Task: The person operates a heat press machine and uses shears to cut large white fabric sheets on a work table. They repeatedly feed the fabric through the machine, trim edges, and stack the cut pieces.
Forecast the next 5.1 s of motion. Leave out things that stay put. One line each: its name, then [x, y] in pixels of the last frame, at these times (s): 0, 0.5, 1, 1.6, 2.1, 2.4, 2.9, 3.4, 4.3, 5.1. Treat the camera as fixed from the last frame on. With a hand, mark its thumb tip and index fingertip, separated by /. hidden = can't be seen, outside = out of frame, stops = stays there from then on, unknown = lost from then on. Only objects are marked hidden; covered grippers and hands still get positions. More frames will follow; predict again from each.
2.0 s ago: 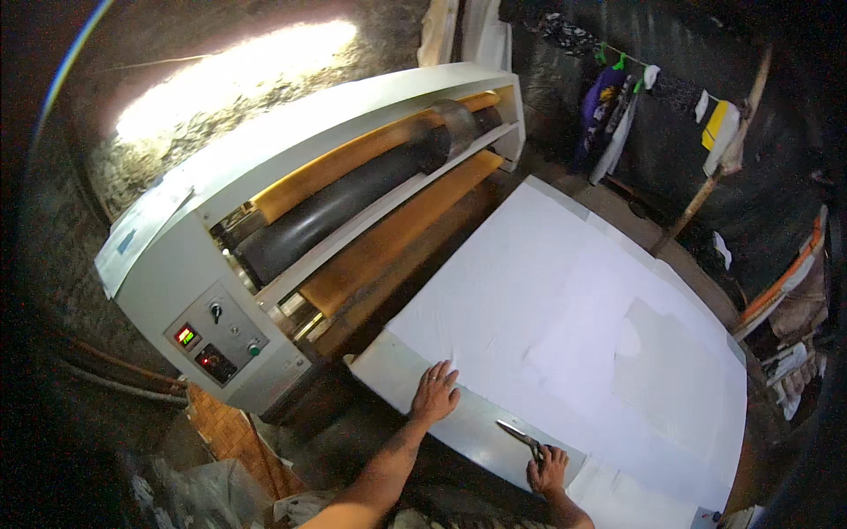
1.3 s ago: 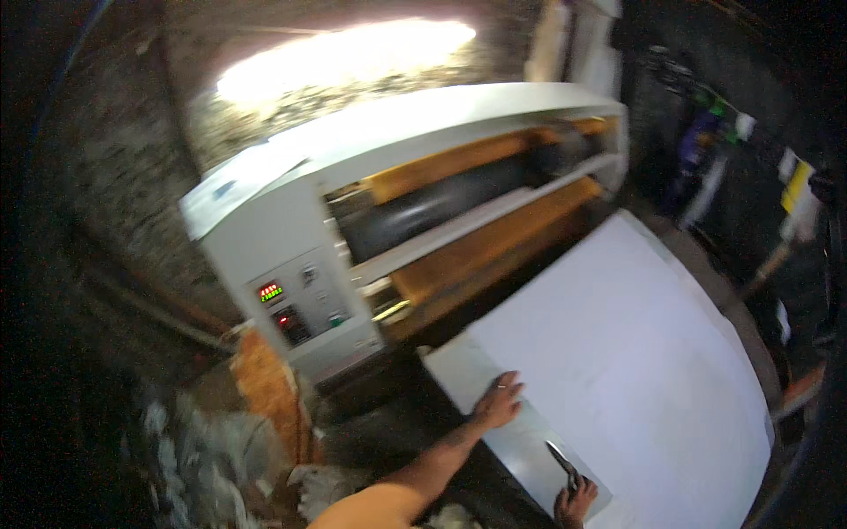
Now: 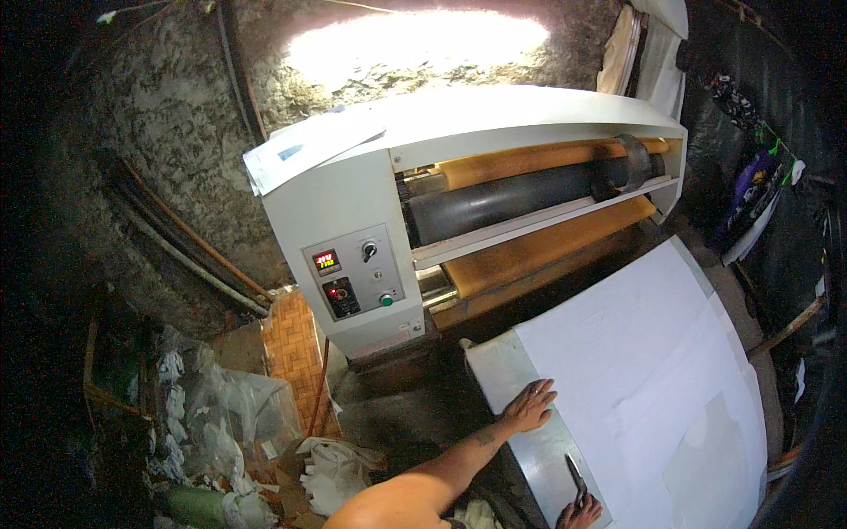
left hand: [551, 411]/[553, 391] [550, 411]/[554, 391] [550, 411]/[553, 391] [550, 410]/[553, 391] [551, 410]/[554, 390] [550, 410]/[554, 390] [549, 409]/[554, 391] [443, 345]/[431, 327] [344, 298]/[337, 295] [341, 301]/[338, 293]

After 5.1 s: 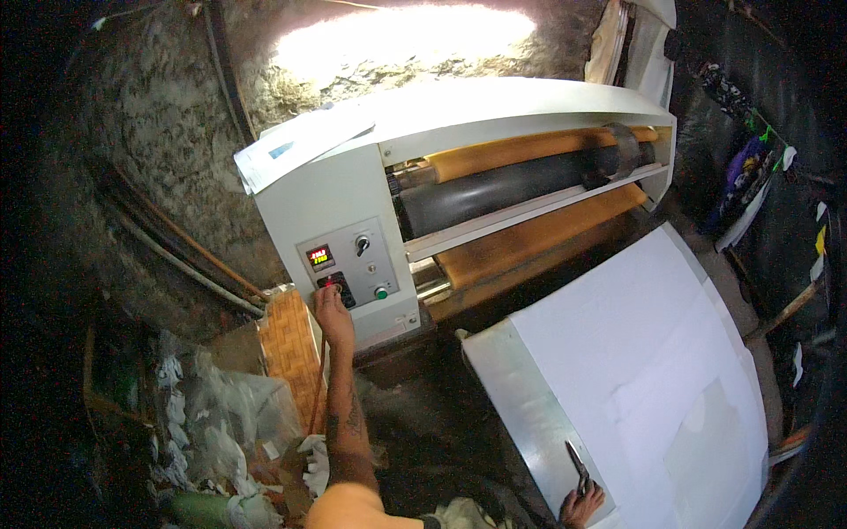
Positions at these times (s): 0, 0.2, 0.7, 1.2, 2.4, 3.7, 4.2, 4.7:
large white fabric sheet: [646, 376] [646, 376] [646, 376] [646, 376] [682, 339] [649, 296] stops
left hand: [336, 296]/[333, 289] [335, 287]/[335, 286] [368, 326]/[368, 299] [386, 326]/[380, 308] [536, 244]/[530, 235] [540, 233]/[533, 222] stops
right hand: [572, 492]/[587, 479] [571, 493]/[588, 481] [568, 491]/[584, 480] [563, 500]/[580, 489] [660, 247]/[662, 245] [616, 203]/[621, 200] stops

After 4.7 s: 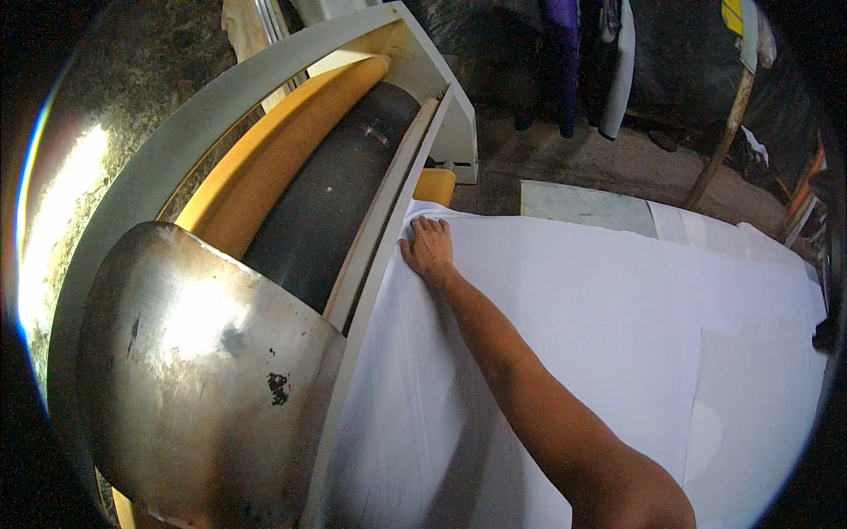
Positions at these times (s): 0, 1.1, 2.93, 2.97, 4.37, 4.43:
large white fabric sheet: [582, 357] [585, 354] [621, 362] [627, 362] [725, 430] [726, 430]
left hand: [337, 506]/[313, 497] [336, 502]/[312, 491] [332, 517]/[305, 503] [333, 519]/[306, 505] [626, 519]/[610, 502] [629, 519]/[614, 503]
right hand: [404, 243]/[414, 222] [406, 236]/[418, 215] [425, 255]/[433, 225] [429, 257]/[437, 225] [735, 501]/[740, 491] [736, 503]/[742, 491]

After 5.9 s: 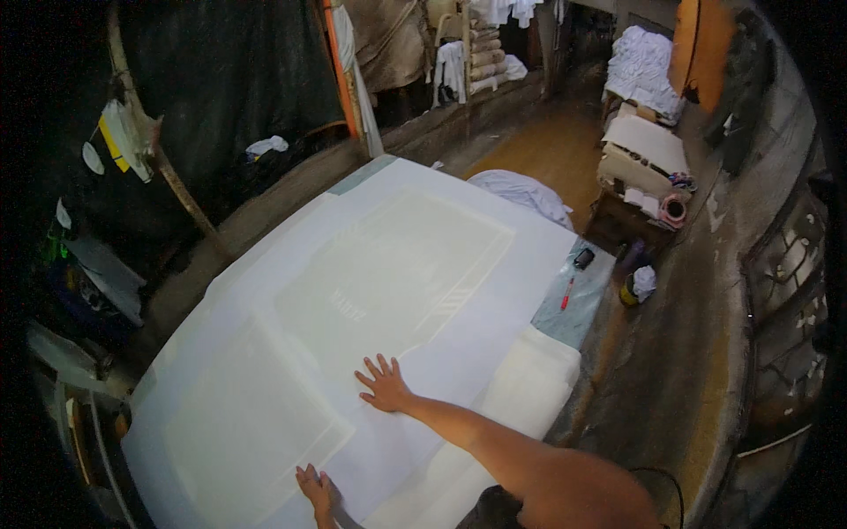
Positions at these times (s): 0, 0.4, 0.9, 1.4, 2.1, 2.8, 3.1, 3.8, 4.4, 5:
large white fabric sheet: [337, 344] [345, 348] [400, 298] [448, 260] [470, 224] [453, 219] [444, 226] [441, 234] [434, 240] [314, 386]
printed jersey transfer sheet: hidden hidden hidden [512, 230] [512, 230] [494, 230] [489, 236] [489, 242] [495, 202] [475, 157]
left hand: [321, 472]/[308, 464] [317, 475]/[304, 469] [460, 356]/[445, 342] [518, 328]/[505, 318] [542, 244]/[531, 236] [551, 253]/[537, 244] [554, 259]/[541, 250] [555, 259]/[542, 258] [551, 254]/[537, 253] [461, 159]/[457, 171]
right hand: [361, 396]/[357, 372] [378, 398]/[372, 378] [562, 334]/[560, 325] [637, 347]/[636, 349] [614, 287]/[612, 287] [490, 279]/[486, 271] [487, 286]/[483, 275] [485, 293]/[479, 285] [510, 198]/[509, 198] [480, 173]/[477, 171]

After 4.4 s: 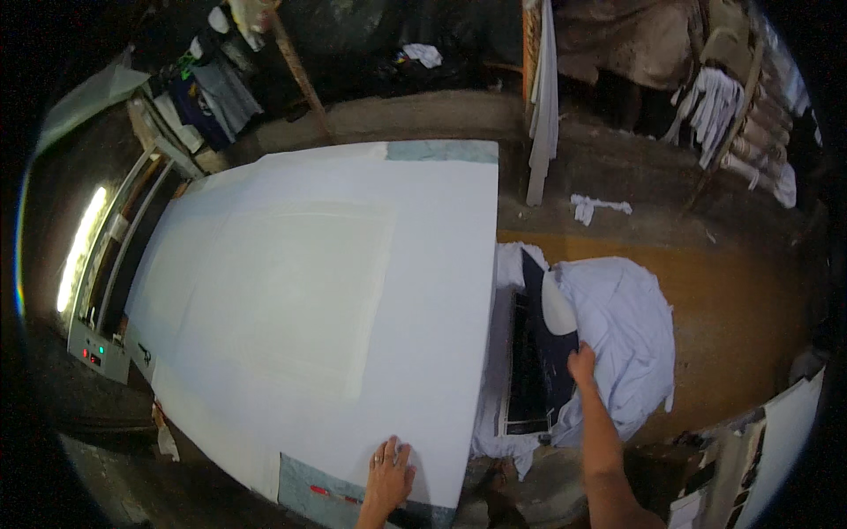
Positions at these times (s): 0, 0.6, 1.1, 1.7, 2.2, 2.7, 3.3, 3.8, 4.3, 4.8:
large white fabric sheet: [318, 304] [277, 281] stops
printed jersey transfer sheet: [549, 331] [453, 268] [333, 304] [301, 307] [334, 303] [334, 303] [342, 303] [347, 310] [351, 310] [357, 311]
left hand: [413, 468]/[406, 448] [385, 256]/[393, 263] [260, 273]/[265, 269] [234, 346]/[221, 329] [251, 343]/[244, 332] [250, 340]/[243, 332] [248, 337]/[243, 332] [250, 339]/[244, 335] [253, 339]/[241, 340] [257, 340]/[236, 344]
right hand: [574, 348]/[577, 344] [377, 307]/[389, 299] [398, 450]/[421, 417] [396, 422]/[412, 405] [536, 399]/[548, 399] [533, 412]/[537, 401] [554, 410]/[561, 409] [572, 414]/[574, 413] [581, 414]/[583, 409] [564, 423]/[566, 421]

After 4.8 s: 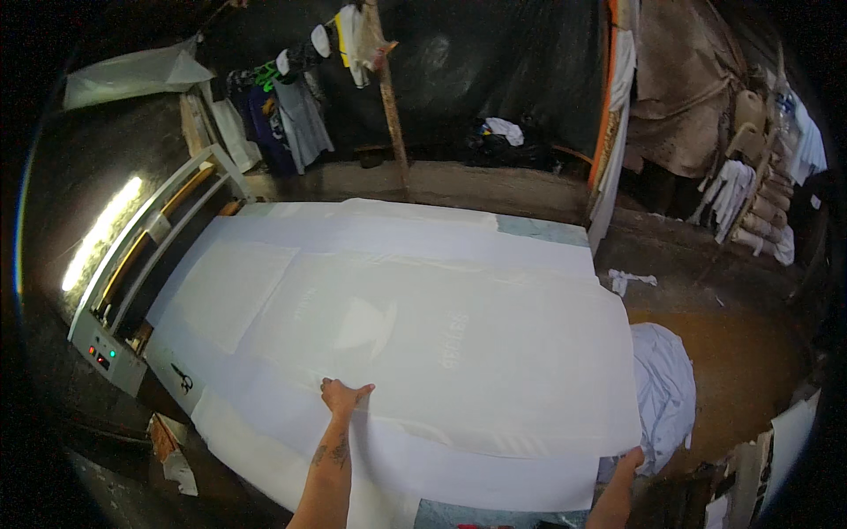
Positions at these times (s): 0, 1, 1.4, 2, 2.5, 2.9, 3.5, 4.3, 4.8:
large white fabric sheet: [351, 331] [351, 331] [351, 331] [351, 331] [351, 331] [215, 294] [215, 285] [230, 295] [227, 294]
printed jersey transfer sheet: [492, 364] [432, 366] [412, 353] [375, 335] stops
left hand: [372, 388]/[337, 390] [356, 387]/[328, 377] [261, 475]/[252, 461] [226, 482]/[229, 481] [176, 390]/[180, 386] [185, 326]/[186, 317] [192, 314]/[191, 304] stops
right hand: [636, 445]/[635, 445] [631, 449]/[644, 442] [381, 411]/[384, 399] [288, 378]/[303, 369] [198, 396]/[201, 389] [202, 397]/[208, 391] [222, 352]/[232, 345] [225, 348]/[236, 341] [190, 385]/[194, 388]

